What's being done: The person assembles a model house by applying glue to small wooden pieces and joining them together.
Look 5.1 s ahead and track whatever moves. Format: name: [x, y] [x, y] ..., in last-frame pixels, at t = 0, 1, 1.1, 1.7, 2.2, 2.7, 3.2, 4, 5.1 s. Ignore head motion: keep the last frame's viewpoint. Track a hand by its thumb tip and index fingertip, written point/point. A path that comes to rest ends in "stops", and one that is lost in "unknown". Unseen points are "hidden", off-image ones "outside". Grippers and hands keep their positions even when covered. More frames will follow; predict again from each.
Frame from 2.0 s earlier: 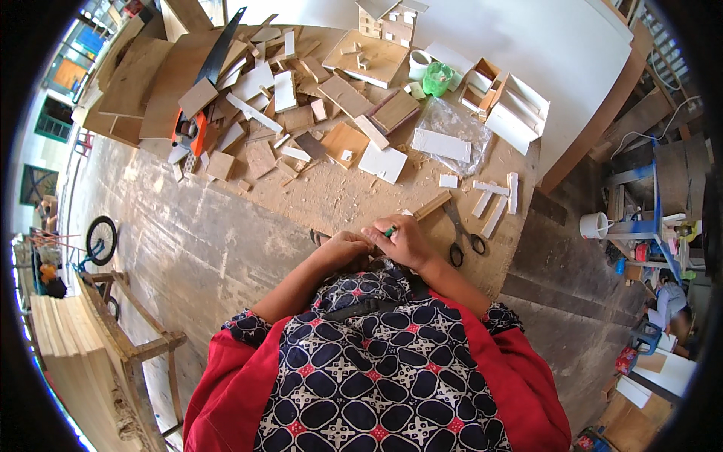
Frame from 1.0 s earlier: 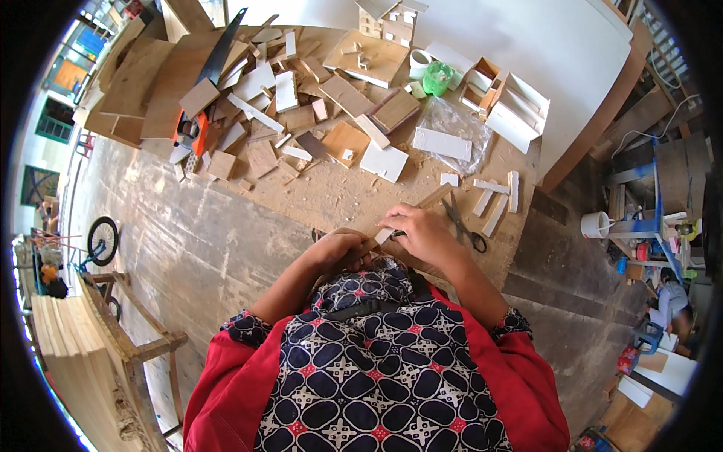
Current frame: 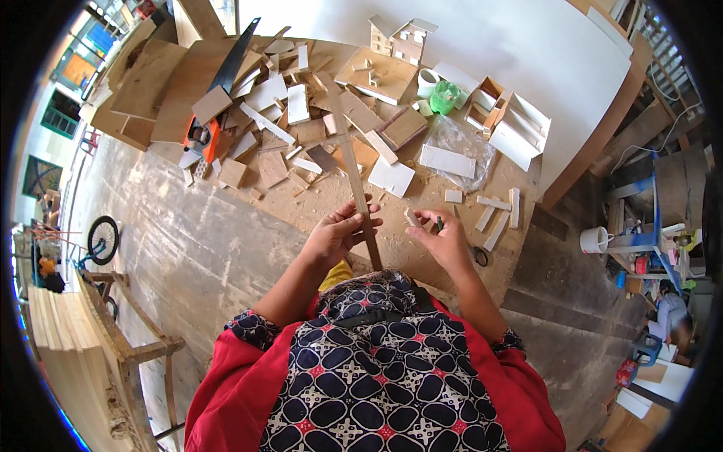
long brown wooden strip: [355, 181] [339, 186] [340, 186] [352, 190] [356, 188] [355, 193] [354, 196] [358, 197] [359, 188]
green pencil: [438, 224] [422, 221] [422, 221] [427, 228] hidden hidden hidden hidden [414, 247]
short white wooden piece: [413, 219] [399, 221] [399, 221] [408, 225] [410, 225] [411, 225] [405, 228] [417, 222] [498, 194]
left hand: [359, 215]/[368, 198] [361, 213]/[367, 194] [360, 213]/[367, 193] [373, 217]/[380, 205] [388, 223]/[394, 208] [394, 222]/[399, 216] [389, 222]/[395, 219] [381, 218]/[388, 217] [378, 207]/[386, 211]
right hand: [409, 231]/[417, 215] [393, 230]/[402, 211] [393, 230]/[402, 211] [403, 235]/[410, 216] [407, 235]/[411, 215] [409, 235]/[412, 214] [405, 239]/[408, 218] [413, 235]/[421, 224] [399, 248]/[411, 249]

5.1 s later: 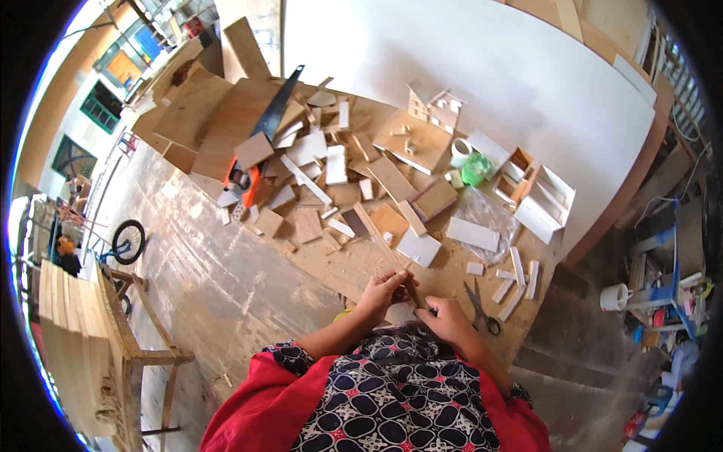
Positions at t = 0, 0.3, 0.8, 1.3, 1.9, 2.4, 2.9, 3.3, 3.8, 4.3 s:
long brown wooden strip: [387, 253] [382, 225] [319, 149] [302, 146] [290, 155] [282, 158] stops
green pencil: [433, 312] [413, 275] [378, 208] [360, 184] [354, 191] stops
white-faced wooden strip: [305, 180] [305, 180] [305, 180] [305, 180] [306, 179] [299, 174] [328, 205] [406, 267] [455, 298] [426, 263]
left hand: [403, 273]/[411, 276] [393, 247]/[401, 242] [310, 175]/[311, 171] [299, 170]/[296, 155] [290, 176]/[288, 157] [300, 164]/[307, 167] [319, 198]/[334, 194] [374, 238]/[374, 220] [440, 299]/[438, 307] [414, 240]/[427, 240]
right hand: [419, 312]/[430, 313] [402, 287]/[405, 274] [375, 215]/[376, 193] [361, 190]/[363, 169] [322, 216]/[326, 214] [331, 222]/[335, 210] [373, 255]/[375, 240] [431, 296]/[433, 291] [505, 293]/[507, 292] [518, 280]/[524, 279]

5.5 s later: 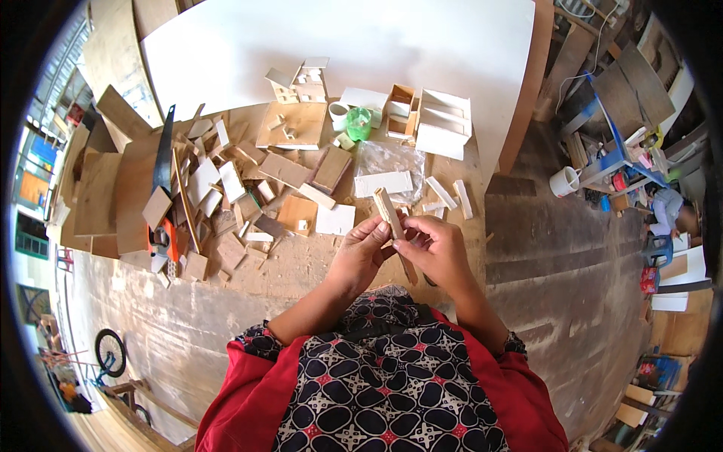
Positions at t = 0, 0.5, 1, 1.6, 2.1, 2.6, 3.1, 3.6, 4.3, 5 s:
green pencil: [258, 197] [258, 197] [258, 197] [258, 197] [258, 197] [258, 197] [258, 197] [258, 197] [258, 194] [271, 244]
white-faced wooden strip: [398, 240] [399, 238] [404, 251] [399, 250] [390, 243] [375, 272] [352, 243] [274, 238] [246, 256] [285, 219]
short white wooden piece: [386, 211] [388, 209] [384, 211] [378, 213] [388, 251] [362, 261] [337, 269] [272, 265] [246, 286] [287, 249]
left hand: [382, 225]/[396, 213] [383, 221]/[400, 211] [382, 220]/[399, 213] [378, 217]/[393, 209] [369, 239]/[368, 218] [377, 272]/[372, 273] [331, 264]/[336, 283] [268, 262]/[281, 282] [241, 286]/[258, 296] [270, 254]/[280, 264]
right hand: [398, 244]/[403, 224] [397, 240]/[401, 222] [393, 234]/[401, 228] [390, 242]/[392, 236] [409, 260]/[417, 255] [387, 266]/[393, 255] [402, 227]/[407, 226] [385, 220]/[385, 219] [260, 205]/[272, 194] [281, 248]/[280, 241]

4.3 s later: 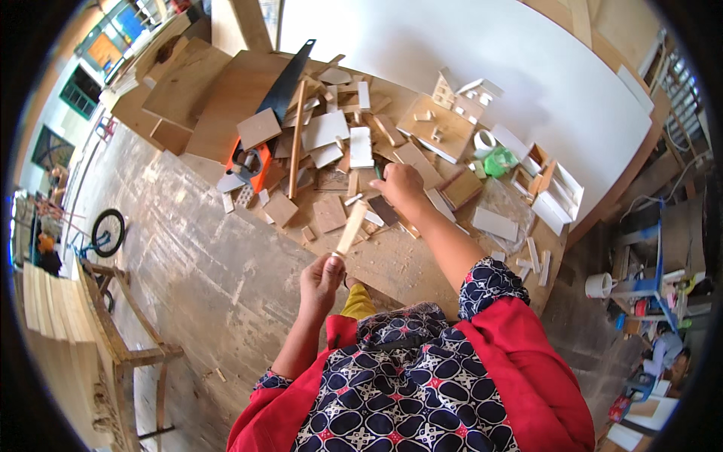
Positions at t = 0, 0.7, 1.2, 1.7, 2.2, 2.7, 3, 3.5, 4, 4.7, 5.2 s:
green pencil: [377, 173] [427, 241] [417, 260] [429, 271] [424, 267] [424, 268] [444, 267] [429, 262] [431, 260] [459, 241] [440, 202]
white-faced wooden strip: [351, 228] [423, 217] [430, 227] [413, 210] [436, 232] [438, 224] [406, 203] [382, 204] [397, 202] [405, 226] [421, 235]
short white wooden piece: [337, 258] [391, 240] [387, 240] [382, 240] [391, 243] [401, 246] [386, 239] [390, 239] [409, 237] [428, 221] [403, 204]
left hand: [333, 255]/[342, 273] [394, 242]/[391, 254] [402, 251]/[395, 255] [385, 239]/[392, 252] [405, 254]/[397, 253] [407, 249]/[404, 247] [386, 235]/[399, 246] [380, 222]/[403, 218] [396, 227]/[411, 213] [401, 239]/[414, 232] [415, 246]/[429, 239]
right hand: [372, 183]/[387, 179] [423, 246]/[426, 240] [412, 260]/[413, 250] [425, 271]/[426, 263] [420, 263]/[423, 260] [419, 266]/[423, 257] [440, 264]/[442, 261] [409, 265]/[414, 245] [416, 256]/[424, 246] [431, 243]/[439, 235] [411, 217]/[425, 211]

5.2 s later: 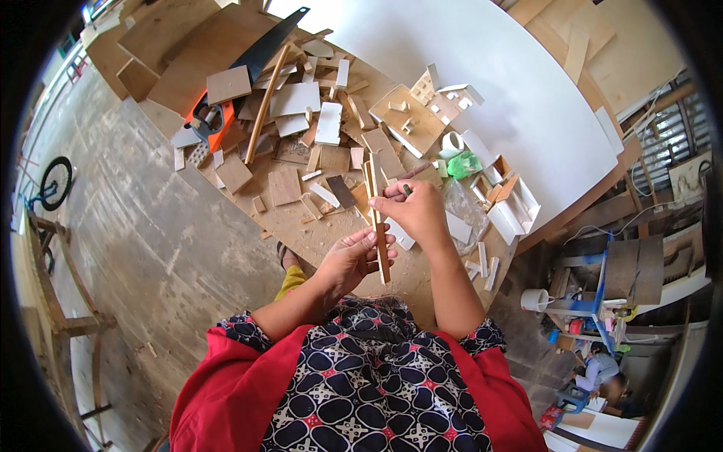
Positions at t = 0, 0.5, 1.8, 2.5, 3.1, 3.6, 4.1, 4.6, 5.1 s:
green pencil: [407, 191] [409, 197] [462, 285] [412, 274] [415, 276] [414, 275] [410, 272] [412, 277] [414, 285]
white-faced wooden strip: [378, 223] [380, 221] [411, 272] [385, 275] [385, 275] [382, 274] [384, 275] [385, 276] [399, 264]
short white wooden piece: [369, 186] [371, 183] [480, 285] stops
left hand: [372, 233]/[386, 228] [374, 233]/[386, 228] [388, 272]/[379, 280] [379, 273]/[369, 280] stops
right hand: [373, 202]/[387, 199] [375, 208]/[387, 204] [453, 268]/[439, 273] [402, 262]/[400, 268] [401, 262]/[398, 269] [401, 261]/[398, 269] [400, 257]/[398, 269] [402, 262]/[404, 272] [397, 269]/[407, 278]

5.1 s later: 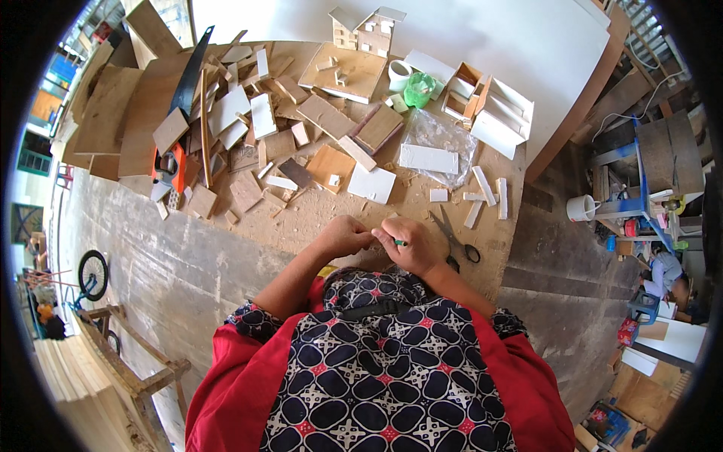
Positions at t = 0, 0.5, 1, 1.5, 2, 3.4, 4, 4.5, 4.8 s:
green pencil: [399, 242] [399, 244] [405, 246] [440, 231] [422, 260] [440, 203] stops
white-faced wooden strip: [390, 220] [390, 221] [392, 224] [394, 222] [380, 259] [339, 244] stops
left hand: [372, 237]/[364, 247] [372, 237]/[365, 247] [367, 233]/[363, 242] [361, 238]/[365, 235] [380, 263]/[384, 236] [366, 245]/[367, 231] stops
right hand: [378, 230]/[394, 235] [379, 233]/[395, 238] [395, 228]/[401, 243] [412, 224]/[409, 216] [391, 258]/[385, 249] [397, 236]/[396, 216] [389, 239]/[388, 231] stops

